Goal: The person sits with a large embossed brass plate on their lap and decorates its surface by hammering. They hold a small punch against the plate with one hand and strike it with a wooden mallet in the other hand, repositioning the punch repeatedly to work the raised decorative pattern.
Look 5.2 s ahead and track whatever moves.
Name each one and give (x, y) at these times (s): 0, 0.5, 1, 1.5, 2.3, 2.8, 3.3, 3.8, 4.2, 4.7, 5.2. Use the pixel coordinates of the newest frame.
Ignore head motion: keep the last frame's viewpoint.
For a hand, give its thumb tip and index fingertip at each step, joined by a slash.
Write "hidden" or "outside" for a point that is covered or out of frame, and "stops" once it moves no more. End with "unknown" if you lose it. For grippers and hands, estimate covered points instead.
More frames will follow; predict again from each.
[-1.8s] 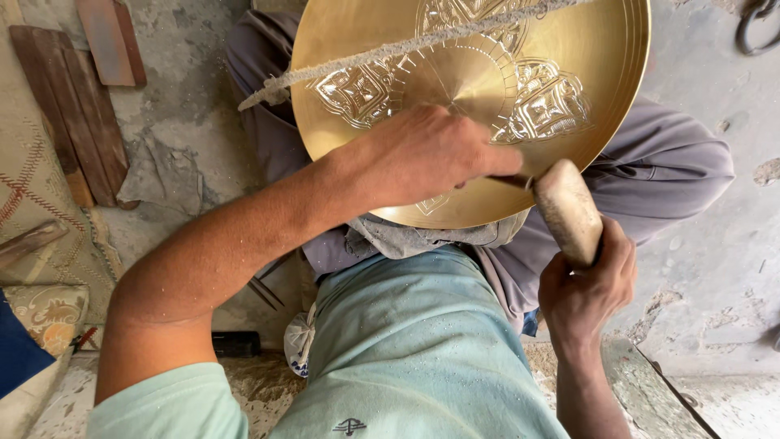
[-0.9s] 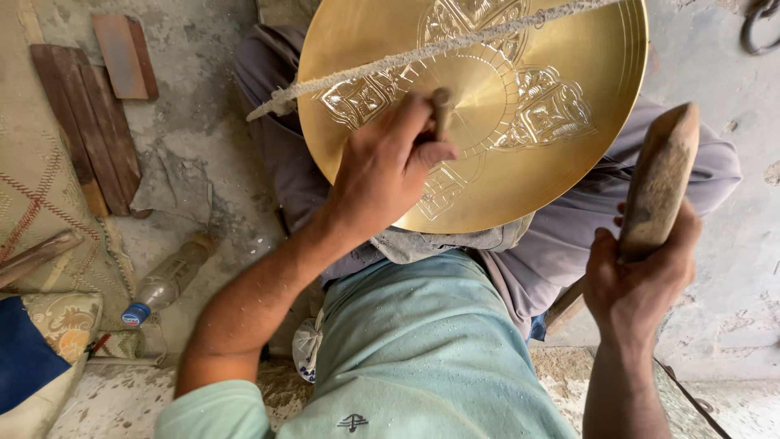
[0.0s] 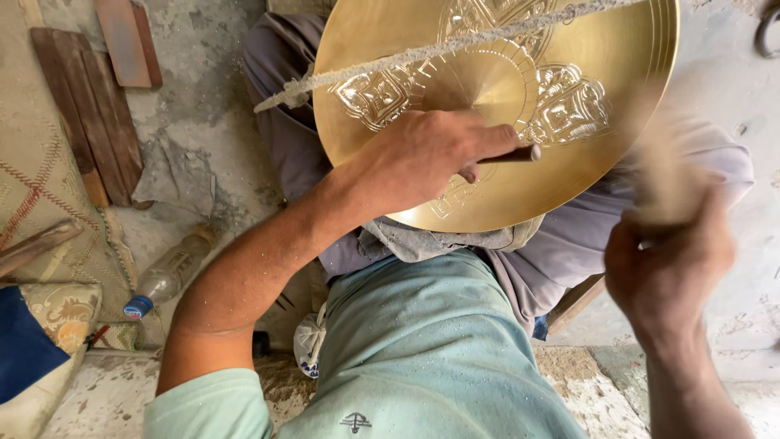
small metal punch: (509, 155) (499, 155) (504, 139) (464, 132) (423, 131) (462, 135) (413, 145) (431, 148) (448, 151) (465, 154) (498, 179)
wooden mallet: (668, 183) (600, 193) (689, 218) (708, 113) (591, 171) (707, 147) (520, 118) (475, 161) (493, 138) (578, 147) (569, 221)
left hand: (468, 149)/(512, 140) (472, 154)/(501, 142) (465, 146)/(499, 126) (454, 151)/(465, 124) (442, 144)/(427, 124) (447, 156)/(464, 120) (434, 153)/(414, 134) (414, 166)/(403, 162) (432, 160)/(412, 146) (451, 163)/(466, 136) (466, 173)/(497, 157)
right hand: (640, 209)/(674, 181) (629, 236)/(639, 204) (643, 230)/(720, 191) (640, 170)/(680, 125) (638, 186)/(651, 129) (645, 182)/(662, 154) (611, 163)/(589, 89) (588, 167)/(580, 104) (595, 165)/(578, 89) (637, 187)/(654, 137) (578, 248)/(598, 225)

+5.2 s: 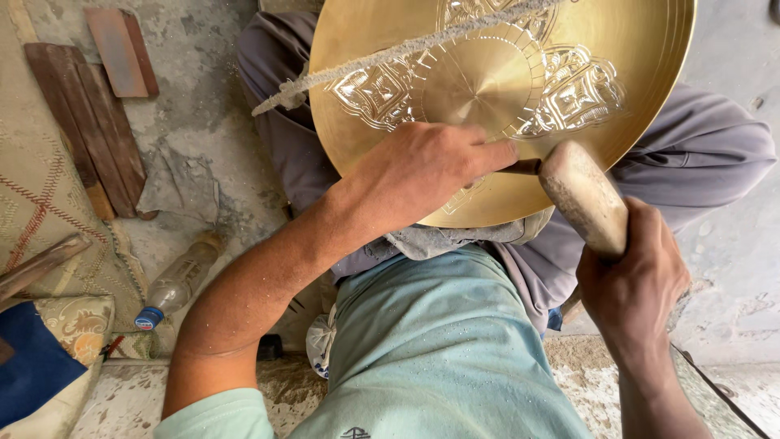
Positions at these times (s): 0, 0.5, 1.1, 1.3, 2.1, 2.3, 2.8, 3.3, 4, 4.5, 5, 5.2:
small metal punch: (517, 167) (492, 133) (502, 138) (506, 144) (411, 141) (410, 126) (430, 131) (535, 122) (466, 105) (384, 118) (398, 126) (411, 119)
wooden mallet: (591, 207) (655, 151) (647, 189) (638, 182) (501, 112) (528, 96) (526, 92) (722, 173) (600, 80) (510, 48) (458, 80) (452, 101)
left hand: (481, 163)/(515, 144) (474, 155)/(488, 116) (472, 141)/(504, 119) (469, 141)/(508, 122) (429, 141)/(407, 140) (432, 140)/(409, 133) (455, 132)/(433, 129) (489, 120)/(511, 103) (457, 125)/(463, 97) (421, 120)/(391, 112) (423, 134)/(402, 129) (432, 138)/(411, 149)
right hand: (602, 236)/(623, 210) (630, 182)/(664, 157) (587, 216)/(635, 192) (611, 212)/(631, 198) (607, 128)/(594, 80) (651, 118)/(624, 82) (641, 121)/(644, 69) (635, 190)/(676, 179) (625, 128)/(653, 84) (587, 97)/(572, 28) (594, 107)/(546, 20) (603, 103)/(524, 12)

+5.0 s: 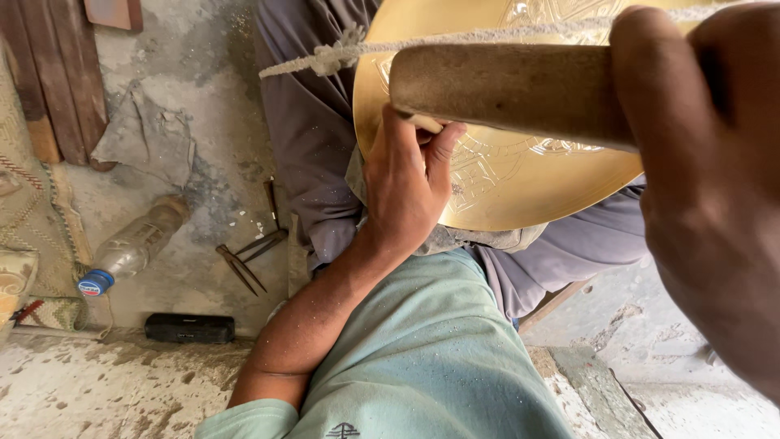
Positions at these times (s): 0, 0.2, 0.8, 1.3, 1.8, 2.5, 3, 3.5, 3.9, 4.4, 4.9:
embossed brass plate: (536, 140) (536, 140) (536, 140) (536, 140) (536, 140) (556, 132) (553, 125) (542, 88) stops
small metal punch: (427, 123) (442, 118) (493, 103) (489, 102) (393, 130) (358, 161) (364, 73) (462, 110) (472, 106) (465, 116) (490, 120)
wooden mallet: (530, 91) (528, 110) (732, 107) (755, 100) outside (671, 287) (663, 298) (659, 259) (736, 171) (631, 61) (678, 40)
left hand: (450, 136)/(430, 127) (452, 141)/(429, 148) (492, 128)/(507, 84) (492, 128)/(500, 83) (433, 140)/(415, 130) (392, 185)/(369, 153) (385, 106)/(364, 25) (488, 130)/(458, 81) (496, 123)/(475, 89) (491, 134)/(472, 124) (511, 137)/(493, 113)
right hand: (649, 143)/(645, 54) (667, 140)/(639, 43) (733, 183)/(744, 144) (714, 143)/(750, 83) (705, 193)/outside (621, 268)/(641, 262) (617, 279)/(635, 273) (619, 246)/(633, 244) (669, 208)/(739, 185) (740, 111)/(763, 37) (740, 128)/(770, 37)

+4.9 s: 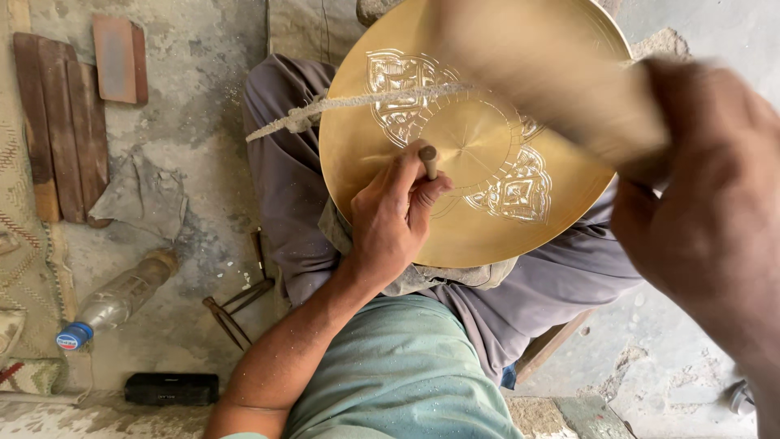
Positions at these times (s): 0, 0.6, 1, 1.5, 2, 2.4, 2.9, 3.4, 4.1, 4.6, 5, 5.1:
small metal punch: (429, 163) (460, 175) (478, 200) (398, 191) (395, 194) (392, 197) (389, 200) (397, 188) (409, 169) (468, 179) (502, 238) (501, 247)
wooden mallet: (567, 85) (593, 144) (579, 214) (672, 216) (499, 165) (417, 215) (370, 260) (456, 228) (661, 131) (568, 190) (580, 296) (582, 305)
left hand: (450, 178)/(432, 157) (457, 195)/(465, 155) (468, 210)/(489, 183) (429, 188)/(408, 184) (428, 194)/(419, 189) (424, 206)/(415, 221) (438, 224)/(423, 222) (420, 207)/(401, 187) (434, 179)/(417, 163) (463, 181)/(484, 159) (477, 213)/(510, 221) (478, 219)/(505, 228)
right hand: (639, 157)/(635, 79) (656, 200)/(657, 145) (643, 252)/(644, 214) (662, 249)/(683, 231) (611, 196)/(616, 123) (524, 171)/(499, 120) (521, 210)/(490, 157) (598, 235)/(566, 151) (622, 199)/(617, 143) (624, 232)/(625, 184) (550, 312)/(576, 292) (544, 308)/(577, 303)

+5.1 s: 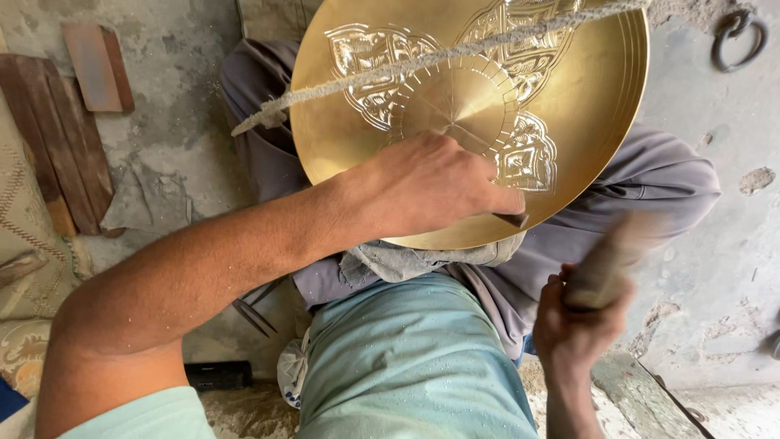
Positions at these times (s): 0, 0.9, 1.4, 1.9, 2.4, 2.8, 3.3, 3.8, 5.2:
small metal punch: (509, 218) (485, 156) (450, 137) (483, 175) (417, 151) (421, 141) (437, 162) (505, 187) (480, 184)
wooden mallet: (603, 268) (631, 167) (637, 142) (628, 183) (572, 100) (577, 139) (574, 147) (680, 216) (587, 208)
left hand: (482, 190)/(513, 198) (458, 155)/(484, 141) (466, 164)/(460, 128) (460, 169)/(492, 156) (438, 169)/(420, 143) (445, 164)/(425, 142) (454, 174)/(443, 139) (473, 183)/(514, 172) (468, 199)/(484, 168)
right hand: (562, 275)/(597, 267) (620, 205)/(642, 165) (681, 193)/(688, 148) (645, 208)/(690, 175) (607, 173)/(624, 104) (651, 196)/(649, 136) (655, 175)/(656, 139) (589, 245)/(628, 223) (605, 222)/(631, 204)

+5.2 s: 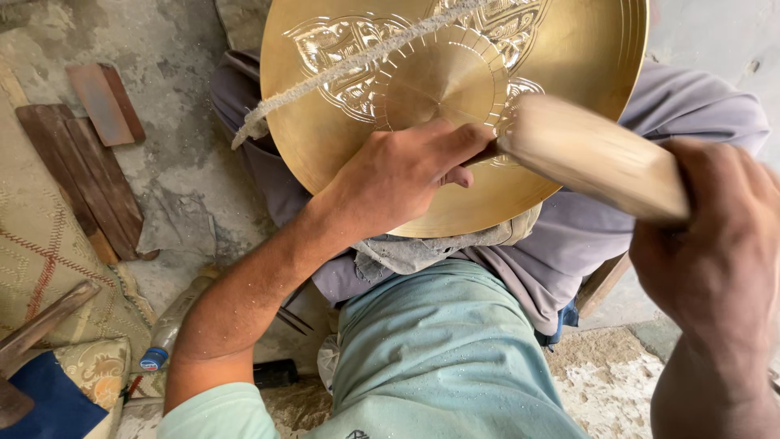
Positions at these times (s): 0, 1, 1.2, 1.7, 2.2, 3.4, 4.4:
small metal punch: (483, 154) (514, 165) (516, 179) (451, 136) (433, 124) hidden (523, 135)
wooden mallet: (607, 162) (680, 255) (616, 205) (658, 102) (625, 75) (486, 123) (626, 202)
left hand: (473, 172)/(485, 135) (476, 169)/(516, 146) (479, 166)/(525, 152) (446, 156)/(456, 122) (449, 147)/(428, 107) (427, 145)/(399, 124) (494, 147)/(528, 119)
right hand: (629, 175)/(658, 150) (600, 248)/(649, 233) (605, 219)/(647, 208) (634, 159)/(659, 122) (656, 160)/(644, 116) (639, 127)/(604, 44) (593, 225)/(628, 211)

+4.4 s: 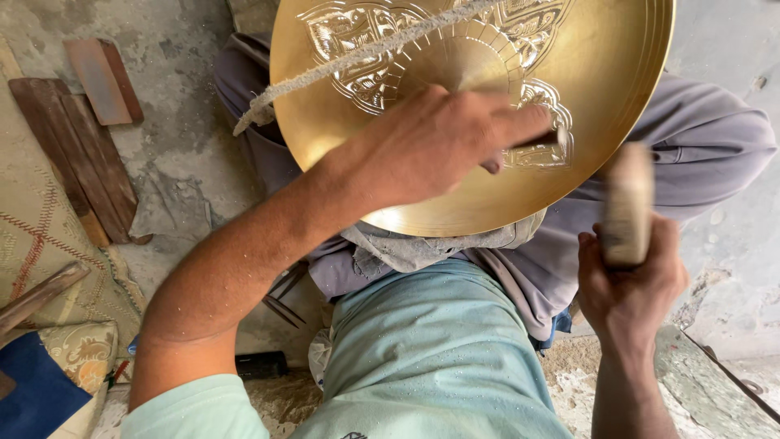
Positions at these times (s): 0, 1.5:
small metal punch: (531, 140) (547, 169)
wooden mallet: (628, 213) (682, 261)
left hand: (501, 150)/(537, 124) (511, 154)/(541, 152)
right hand: (593, 234)/(630, 223) (608, 249)/(658, 237)

